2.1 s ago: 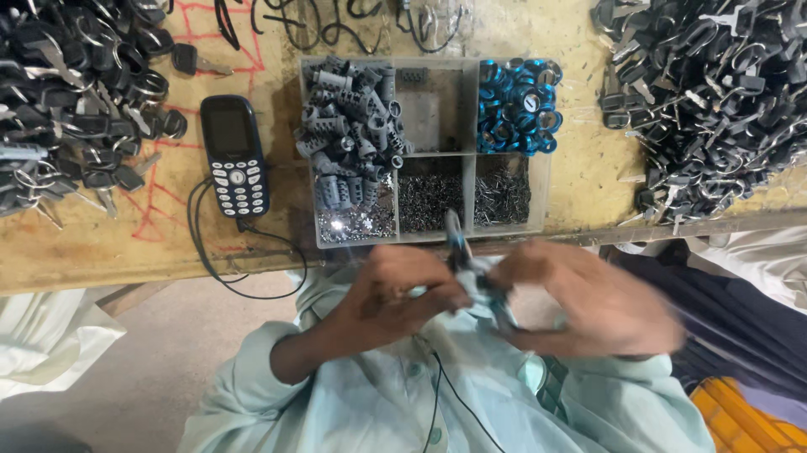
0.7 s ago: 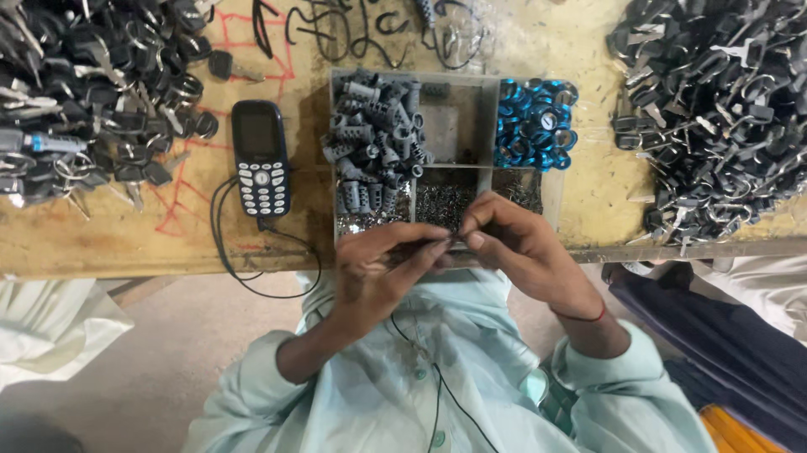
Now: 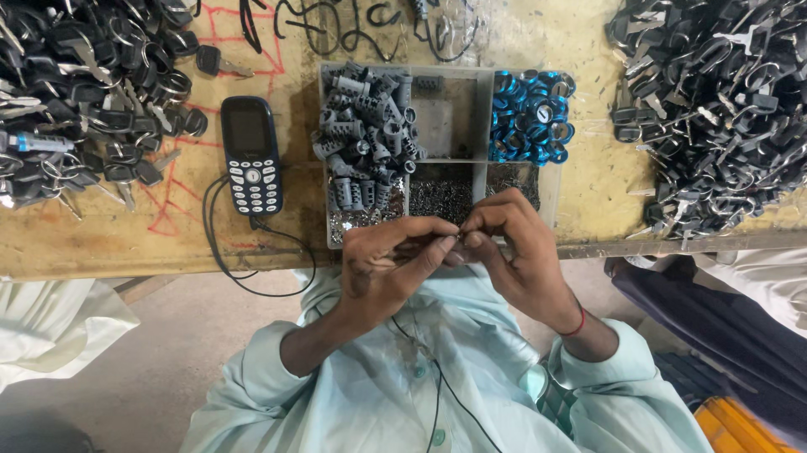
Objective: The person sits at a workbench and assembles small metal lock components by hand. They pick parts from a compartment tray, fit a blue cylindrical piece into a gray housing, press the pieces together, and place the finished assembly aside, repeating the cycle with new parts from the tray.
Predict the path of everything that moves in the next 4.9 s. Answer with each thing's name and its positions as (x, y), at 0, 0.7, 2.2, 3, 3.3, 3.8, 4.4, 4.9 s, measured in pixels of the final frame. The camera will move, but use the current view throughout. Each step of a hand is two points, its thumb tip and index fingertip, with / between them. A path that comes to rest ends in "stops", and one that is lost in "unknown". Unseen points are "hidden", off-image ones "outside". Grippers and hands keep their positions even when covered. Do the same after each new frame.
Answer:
left hand: (445, 241)/(452, 226) (444, 246)/(453, 240) (270, 194)/(266, 181) (270, 193)/(263, 179) (305, 239)/(305, 222) (446, 266)/(451, 253) (456, 257)/(463, 247) (446, 285)/(451, 273)
right hand: (475, 231)/(476, 223) (467, 244)/(471, 235) (481, 241)/(474, 218) (483, 243)/(476, 222) (492, 233)/(488, 220) (516, 211)/(519, 202) (473, 263)/(481, 254) (467, 276)/(470, 270)

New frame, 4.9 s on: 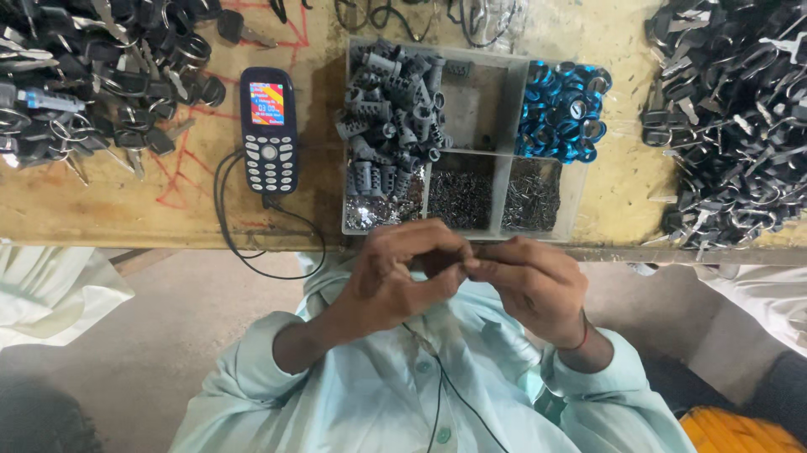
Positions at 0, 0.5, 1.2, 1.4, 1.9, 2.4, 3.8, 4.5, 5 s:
gray lock cylinder: (458, 69) (477, 140) (505, 242) (485, 243) (487, 252) (484, 265) (487, 249) (463, 242) (478, 253)
blue metal lock cap: hidden hidden hidden hidden hidden hidden (496, 246) (477, 247) (492, 255)
black-headed keys on a ring: hidden hidden hidden hidden hidden hidden hidden (670, 129) (534, 258)
left hand: (459, 279)/(465, 267) (461, 264)/(462, 258) (468, 268)/(475, 263) (471, 255)/(469, 248) (470, 261)/(459, 256) (472, 272)/(461, 270) (472, 267)/(478, 259) (459, 250)/(475, 232) (462, 256)/(489, 231)
right hand: (479, 272)/(483, 266) (468, 91)/(474, 79) (493, 255)/(497, 226) (493, 247)/(486, 224) (500, 251)/(490, 228) (499, 266)/(485, 248) (505, 251)/(503, 239) (655, 126)/(681, 114) (531, 254)/(536, 240)

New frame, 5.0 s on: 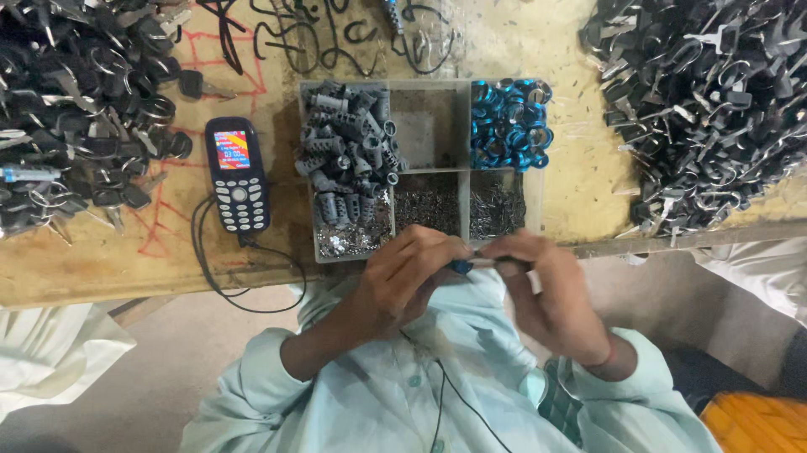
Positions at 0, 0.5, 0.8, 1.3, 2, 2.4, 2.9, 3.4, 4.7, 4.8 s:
gray lock cylinder: (448, 267) (460, 280) (467, 288) (548, 174) stops
blue metal lock cap: (462, 267) (474, 278) (480, 284) (555, 180) stops
black-headed keys on a ring: (507, 264) (472, 285) (496, 282) (562, 197) stops
left hand: (438, 270)/(456, 244) (454, 307)/(459, 291) (471, 302)/(468, 267) (359, 263)/(365, 235) (401, 248)/(404, 228) (413, 254)/(413, 242) (427, 254)/(429, 240) (425, 250)/(431, 232) (432, 261)/(437, 254) (432, 265)/(436, 253)
right hand: (504, 260)/(505, 247) (490, 294)/(471, 252) (504, 291)/(489, 236) (447, 236)/(449, 226) (437, 233)/(443, 221) (436, 235)/(440, 221) (454, 250)/(453, 239) (453, 248)/(452, 239) (493, 224)/(495, 212) (500, 223)/(507, 211)

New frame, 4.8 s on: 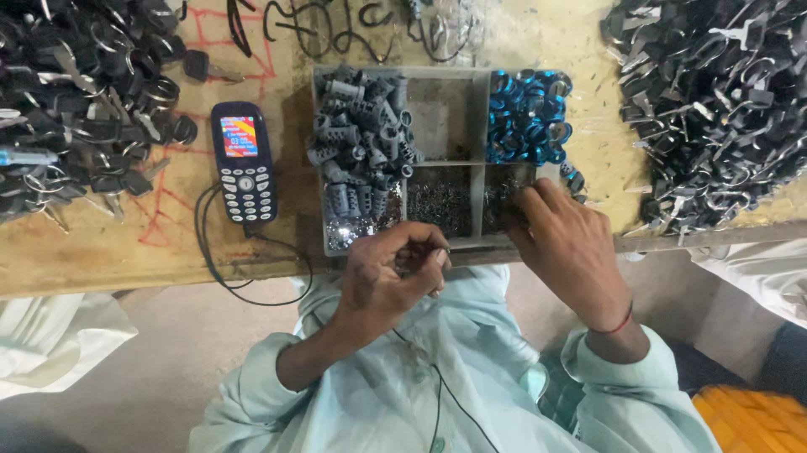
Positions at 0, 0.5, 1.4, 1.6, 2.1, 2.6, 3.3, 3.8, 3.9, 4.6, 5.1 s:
gray lock cylinder: hidden hidden hidden hidden hidden hidden (415, 152) (471, 249) (483, 251) (483, 299) (483, 311)
left hand: (439, 259)/(443, 246) (451, 261)/(447, 249) (487, 254)/(489, 241) (502, 245)/(508, 240) (504, 240)/(506, 234) (533, 232)/(537, 231) (431, 279)/(439, 274) (450, 268)/(457, 260) (448, 272)/(456, 263) (473, 306)/(464, 304) (479, 318)/(477, 292)
right hand: (508, 218)/(516, 205) (516, 223)/(519, 218) (502, 253)/(524, 248) (519, 243)/(520, 230) (526, 241)/(529, 218) (554, 236)/(563, 213) (420, 174)/(426, 140) (489, 256)/(478, 235) (479, 262)/(482, 228) (491, 294)/(484, 285) (477, 323)/(487, 286)

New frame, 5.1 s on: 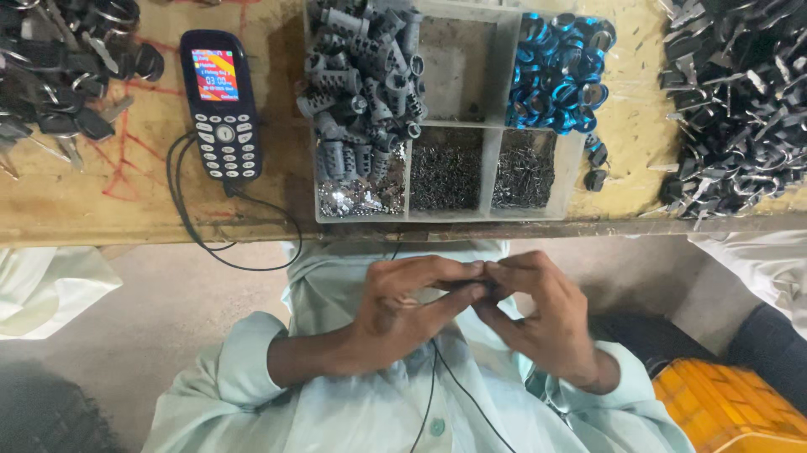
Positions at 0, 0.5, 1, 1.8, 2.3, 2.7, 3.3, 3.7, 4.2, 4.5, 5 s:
black-headed keys on a ring: (596, 169) (596, 169) (596, 169) (596, 169) (596, 169) (596, 169) (596, 169) (596, 169) (588, 170) (625, 156) (635, 155)
gray lock cylinder: (485, 287) hidden hidden hidden (478, 238) (480, 235) (455, 239) (460, 221) (468, 231) (422, 228) (343, 222)
blue metal lock cap: hidden hidden hidden (547, 183) (490, 237) (492, 229) (469, 239) (476, 222) (480, 234) (408, 251) (238, 145)
left hand: (480, 294)/(481, 268) (453, 234)/(472, 231) (458, 247)/(464, 239) (456, 240)/(479, 225) (464, 254)/(472, 248) (471, 257)/(472, 246) (459, 246)/(465, 224) (460, 229)/(473, 207) (471, 240)/(486, 214) (408, 248)/(400, 231) (229, 156)/(226, 122)
right hand: (476, 298)/(492, 261) (554, 187)/(559, 173) (591, 191)/(615, 168) (547, 185)/(546, 162) (507, 241)/(499, 226) (509, 231)/(516, 224) (526, 193)/(533, 177) (574, 159)/(597, 135) (595, 196)/(612, 168) (618, 177)/(639, 155) (631, 169)/(655, 152)

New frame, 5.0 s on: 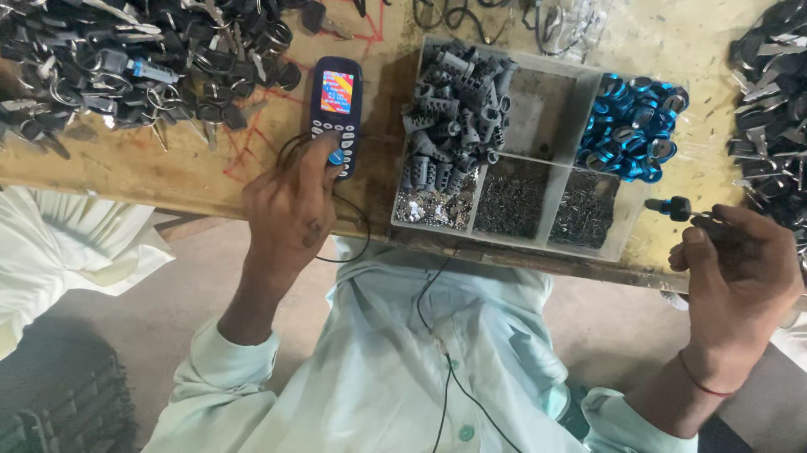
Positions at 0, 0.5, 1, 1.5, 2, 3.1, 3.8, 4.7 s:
gray lock cylinder: (653, 204) (683, 213) (567, 237) (535, 245) (504, 269) hidden hidden hidden
blue metal lock cap: (666, 206) (691, 218) (569, 240) (543, 250) (518, 275) hidden hidden hidden
black-headed keys on a ring: (700, 220) (721, 244) (574, 270) (564, 280) (566, 305) hidden hidden hidden
gray lock cylinder: (415, 235) (344, 218) (508, 279) (526, 291) (569, 343) hidden hidden hidden
blue metal lock cap: (335, 157) (354, 200) (523, 279) (539, 291) (570, 325) hidden hidden hidden
left hand: (325, 165)/(332, 137) (362, 204)/(359, 180) (507, 277)/(527, 252) (528, 302)/(535, 281) (517, 318)/(518, 307) (482, 257)/(482, 236) (482, 239)/(489, 227) (505, 244)/(514, 228)
right hand: (695, 233)/(722, 220) (709, 260)/(741, 246) (560, 282)/(633, 280) (554, 288)/(596, 282) (544, 369)/(539, 289) (539, 227)/(538, 229) (517, 236)/(517, 221) (533, 249)/(532, 240)

